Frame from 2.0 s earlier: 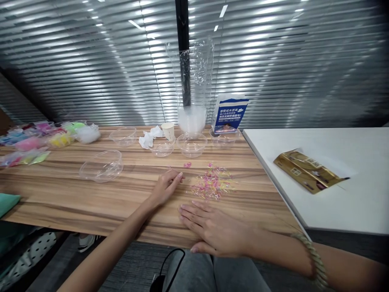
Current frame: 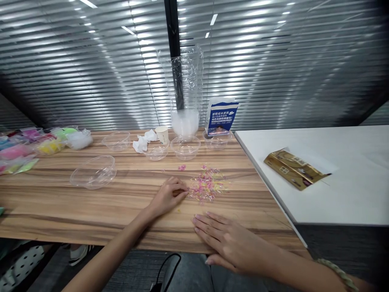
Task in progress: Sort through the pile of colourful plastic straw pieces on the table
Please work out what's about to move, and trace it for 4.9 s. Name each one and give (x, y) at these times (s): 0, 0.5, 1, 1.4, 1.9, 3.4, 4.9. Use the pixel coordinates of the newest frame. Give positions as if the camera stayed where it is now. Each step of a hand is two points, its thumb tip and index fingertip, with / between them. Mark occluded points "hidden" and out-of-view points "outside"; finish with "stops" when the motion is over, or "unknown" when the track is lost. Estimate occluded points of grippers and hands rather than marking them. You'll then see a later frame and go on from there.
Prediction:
left hand: (186, 192)/(189, 192) (186, 191)/(186, 192) (186, 189)/(183, 192) (188, 191)/(185, 194) (188, 192)/(185, 195) (188, 189)/(190, 189) (183, 185)/(182, 187)
right hand: (207, 263)/(193, 229) (223, 229)/(209, 210) (220, 149)/(217, 151) (218, 155)/(217, 157) (218, 156)/(218, 160) stops

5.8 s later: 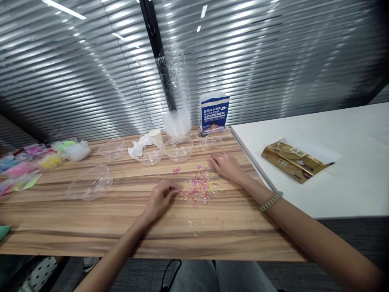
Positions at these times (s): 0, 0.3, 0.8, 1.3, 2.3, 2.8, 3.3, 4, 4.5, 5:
small pale straw piece: hidden hidden hidden hidden hidden hidden hidden (180, 191) (175, 190) (175, 185)

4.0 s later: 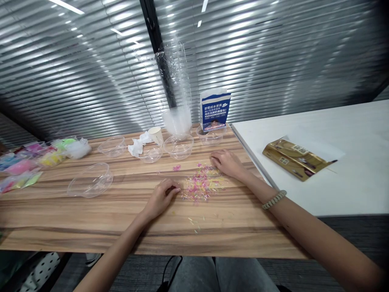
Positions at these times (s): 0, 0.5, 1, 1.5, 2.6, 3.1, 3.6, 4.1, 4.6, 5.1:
small pale straw piece: (181, 189) (175, 187) (175, 182) (176, 185) (173, 186) (174, 185) stops
left hand: (179, 188)/(179, 192) (174, 186)/(175, 189) (173, 184)/(175, 183) stops

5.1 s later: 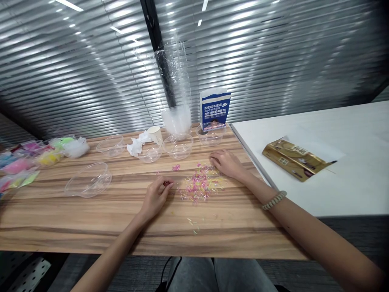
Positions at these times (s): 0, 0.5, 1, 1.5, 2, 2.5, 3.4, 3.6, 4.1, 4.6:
left hand: (172, 183)/(173, 185) (172, 184)/(173, 186) (174, 184)/(174, 188) (175, 185)/(175, 188) (177, 186)/(176, 189) (176, 186)/(176, 188) (175, 188)/(176, 191) (181, 198)/(180, 201) (182, 198)/(182, 202) (181, 194)/(182, 197)

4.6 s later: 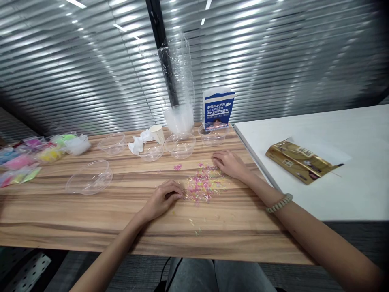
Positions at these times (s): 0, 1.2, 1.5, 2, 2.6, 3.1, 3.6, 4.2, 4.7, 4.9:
left hand: (182, 194)/(184, 197) (160, 177)/(155, 193) (162, 177)/(157, 194) (164, 178)/(159, 195) (166, 178)/(161, 195) (165, 177)/(160, 194) (163, 178)/(159, 194) (164, 177)/(159, 194) (166, 179)/(161, 195) (166, 179)/(162, 195)

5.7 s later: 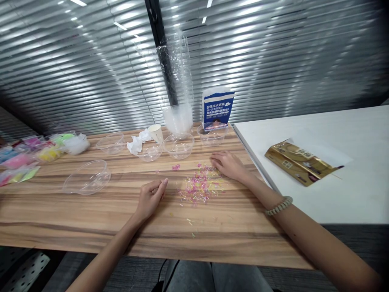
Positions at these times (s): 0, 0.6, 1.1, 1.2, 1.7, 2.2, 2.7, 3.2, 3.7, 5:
small pink straw piece: hidden hidden hidden hidden hidden hidden (179, 183) (171, 185) (168, 181) (172, 182)
left hand: (166, 181)/(160, 198) (166, 181)/(160, 198) (163, 180)/(158, 196) (162, 180)/(157, 196) (147, 175)/(150, 185) (167, 186)/(170, 190) (170, 193)/(178, 183) (166, 195)/(173, 186) (161, 191)/(168, 182) (167, 193)/(175, 184)

